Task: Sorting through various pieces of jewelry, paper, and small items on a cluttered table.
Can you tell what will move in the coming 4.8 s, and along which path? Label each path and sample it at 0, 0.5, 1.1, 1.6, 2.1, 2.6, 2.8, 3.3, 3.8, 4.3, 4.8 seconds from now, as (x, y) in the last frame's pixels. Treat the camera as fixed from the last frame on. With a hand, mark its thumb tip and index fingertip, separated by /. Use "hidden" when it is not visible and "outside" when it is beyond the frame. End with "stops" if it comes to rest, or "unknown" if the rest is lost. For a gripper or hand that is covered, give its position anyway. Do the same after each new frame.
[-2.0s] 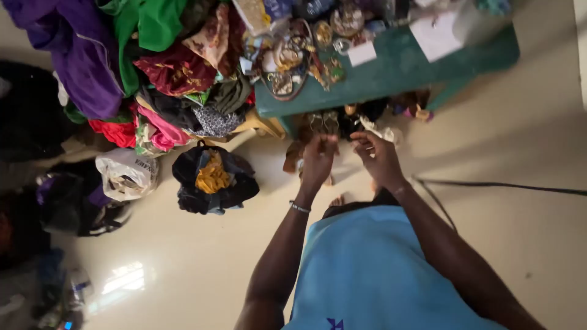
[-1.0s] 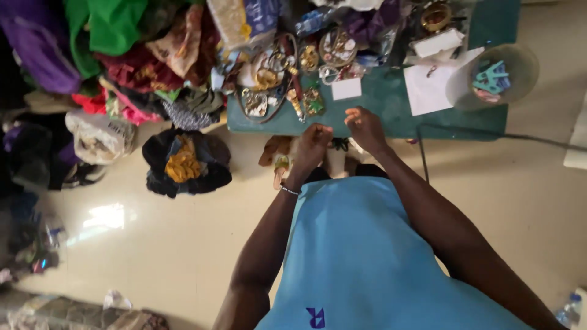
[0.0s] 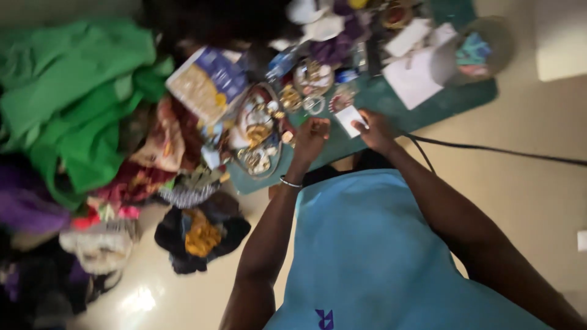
clear plastic tub of colorful clothespins: (472, 53) (472, 53) (505, 32) (444, 82) (407, 106) (399, 113) (395, 116) (392, 126) stops
small white card: (349, 121) (377, 110) stops
small metal ring: (409, 62) (409, 62) (409, 62) (409, 62) (409, 62) (415, 62) (410, 70) (369, 96) (327, 143) (319, 159) (326, 155)
left hand: (327, 123)/(326, 126) (420, 74)/(414, 79) (492, 40)/(461, 33) (435, 92)/(421, 80) (399, 119)/(386, 111) (389, 128)/(373, 118) (383, 129)/(369, 122) (374, 112)/(370, 107) (294, 165)/(299, 164) (270, 166)/(268, 168) (265, 168)/(264, 169)
right hand: (351, 122)/(355, 116) (472, 73)/(488, 60) (534, 28)/(550, 9) (502, 48)/(496, 39) (454, 61)/(455, 48) (436, 69)/(430, 62) (432, 74)/(430, 71) (388, 98)/(387, 89) (324, 164)/(318, 155) (303, 183)/(298, 176) (306, 177)/(300, 171)

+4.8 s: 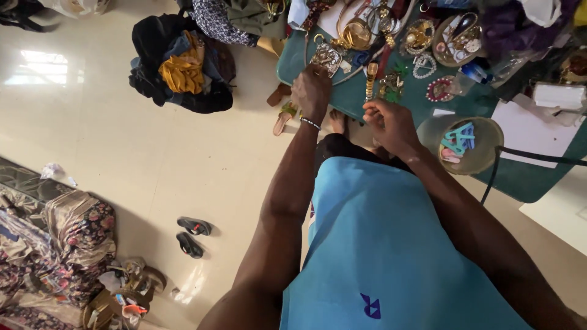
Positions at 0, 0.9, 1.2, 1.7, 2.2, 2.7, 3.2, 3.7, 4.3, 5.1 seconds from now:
clear plastic tub of colorful clothespins: (465, 144) (465, 144) (465, 144) (465, 144) (465, 144) (465, 144) (465, 144) (465, 144) (465, 144) (446, 146)
small metal ring: (366, 109) (371, 104) (364, 76) (377, 84) (370, 78) (365, 81) (354, 79) (348, 84) hidden hidden
left hand: (324, 70)/(320, 70) (327, 67)/(323, 67) (355, 76)/(351, 73) (371, 94)/(361, 80) (359, 85)/(360, 74) (352, 89)/(356, 73) (347, 86)/(352, 86) (339, 100)/(341, 100) (335, 97)/(338, 101) (434, 115)/(425, 112)
right hand: (366, 117)/(366, 106) (371, 111)/(372, 101) (370, 90)/(373, 75) (382, 85)/(379, 79) (373, 88)/(370, 85) (375, 85)/(370, 92) (354, 88)/(353, 76) (346, 86)/(349, 84) (340, 80)/(337, 75) (484, 131)/(501, 122)

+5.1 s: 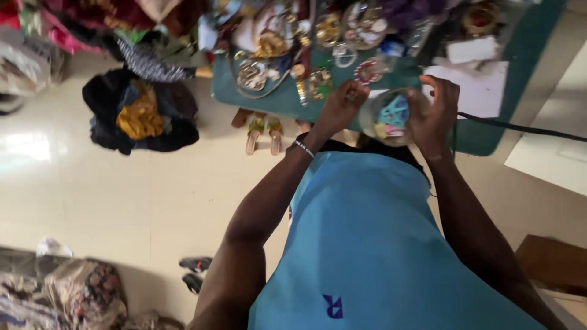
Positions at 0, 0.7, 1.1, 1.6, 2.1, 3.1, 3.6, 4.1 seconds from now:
clear plastic tub of colorful clothespins: (391, 117) (421, 121) (484, 129) (493, 119) (485, 120) (488, 125) stops
white rectangular plastic case: (471, 50) (471, 50) (471, 50) (471, 50) (480, 44) (483, 48) (491, 50) (456, 86)
long black pouch: hidden (424, 42) (424, 42) (424, 42) (424, 42) (431, 38) (438, 49) (418, 46)
left hand: (368, 91)/(360, 91) (392, 118)/(397, 96) (451, 125)/(458, 102) (468, 114)/(470, 95) (464, 101)/(454, 94) (451, 57)/(434, 44) (439, 70)/(439, 69) (429, 72)/(425, 67)
right hand: (410, 93)/(422, 81) (454, 112)/(452, 102) (512, 96)/(508, 88) (529, 69)/(544, 48) (515, 55)/(523, 48) (509, 51)/(529, 35) (504, 56)/(516, 43) (468, 85)/(467, 77)

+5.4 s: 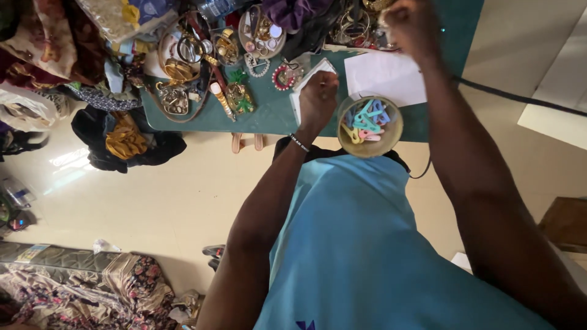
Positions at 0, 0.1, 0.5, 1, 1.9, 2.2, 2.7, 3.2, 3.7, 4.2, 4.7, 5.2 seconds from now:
clear tray of bangles and beads: (361, 25) (369, 23) (376, 23) (378, 18) (381, 11) (381, 18) (382, 14) (380, 18) stops
small white flat box: (387, 22) (398, 22) (411, 24) (414, 21) hidden hidden hidden (404, 35) stops
orange and gold bead bracelet: hidden hidden hidden hidden hidden hidden hidden hidden outside (387, 9) (373, 18) (359, 5)
left hand: (335, 82)/(334, 78) (342, 86)/(347, 71) (367, 71)/(374, 38) (373, 60)/(384, 35) (373, 64)/(365, 36) (370, 65)/(362, 41) (371, 66)/(365, 37) (370, 67)/(364, 41) (372, 52)/(365, 37) (382, 31)/(398, 31) (370, 38)/(376, 33) (348, 36)/(355, 33)
right hand: (387, 17)/(392, 15) (401, 14)/(405, 12) (421, 11)/(421, 12) (424, 3)/outside unknown

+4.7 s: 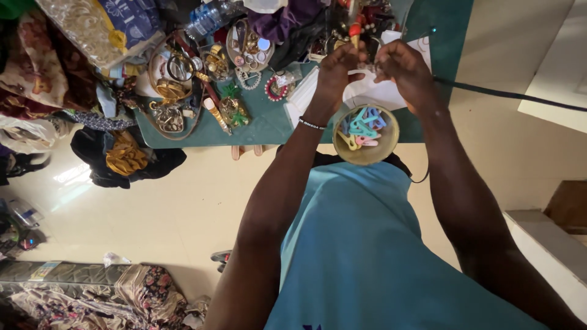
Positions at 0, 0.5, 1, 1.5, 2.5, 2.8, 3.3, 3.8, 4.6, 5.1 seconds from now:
clear plastic tub of colorful clothespins: (365, 133) (365, 133) (365, 133) (365, 133) (365, 133) (365, 133) (365, 133) (365, 133) (355, 148) (452, 69)
large white folded paper: (379, 91) (379, 91) (379, 91) (379, 91) (379, 91) (379, 91) (379, 91) (379, 91) (379, 91) (359, 150)
long black pouch: (294, 48) (294, 48) (294, 48) (294, 48) (294, 48) (293, 54) (315, 72) (334, 69) (334, 49) (334, 49)
orange and gold bead bracelet: (355, 32) (340, 19) (342, 15) (369, 4) hidden hidden hidden hidden hidden hidden
left hand: (353, 51)/(360, 45) (333, 49)/(339, 46) (341, 53)/(336, 43) (340, 65)/(336, 48) (333, 63)/(334, 55) (306, 88)/(297, 78) (294, 102)/(290, 97) (270, 119)/(250, 103) (295, 140)/(282, 118) (356, 139)/(357, 120)
right hand: (381, 58)/(377, 59) (368, 65)/(373, 38) (377, 68)/(405, 35) (370, 69)/(399, 23) (395, 17)/(403, 11) (350, 49)/(361, 32) (307, 94)/(294, 84) (324, 112)/(313, 89) (354, 143)/(349, 136) (478, 89)/(486, 72)

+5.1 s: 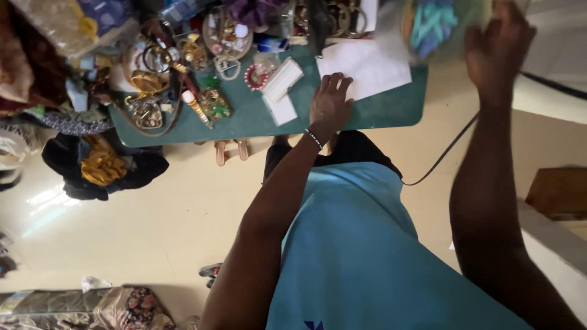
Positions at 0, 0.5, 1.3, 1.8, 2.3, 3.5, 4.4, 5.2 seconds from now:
clear plastic tub of colorful clothespins: (440, 26) outside outside outside outside outside outside hidden
large white folded paper: (364, 68) (383, 50) (371, 52) (364, 74) (357, 84) (351, 62) (339, 77) (335, 63)
left hand: (351, 103)/(351, 81) (376, 91)/(375, 65) (348, 71)/(335, 72) (337, 87)/(330, 96) (326, 84)/(327, 83) (321, 66)/(320, 63) (323, 69)/(318, 70) (309, 75)/(312, 63)
right hand: (471, 30)/(479, 9) outside (407, 6)/outside (412, 3)/(413, 2) (361, 73)/(364, 54) (376, 55)/(378, 46) (347, 65)/(349, 63) (328, 104)/(327, 100)

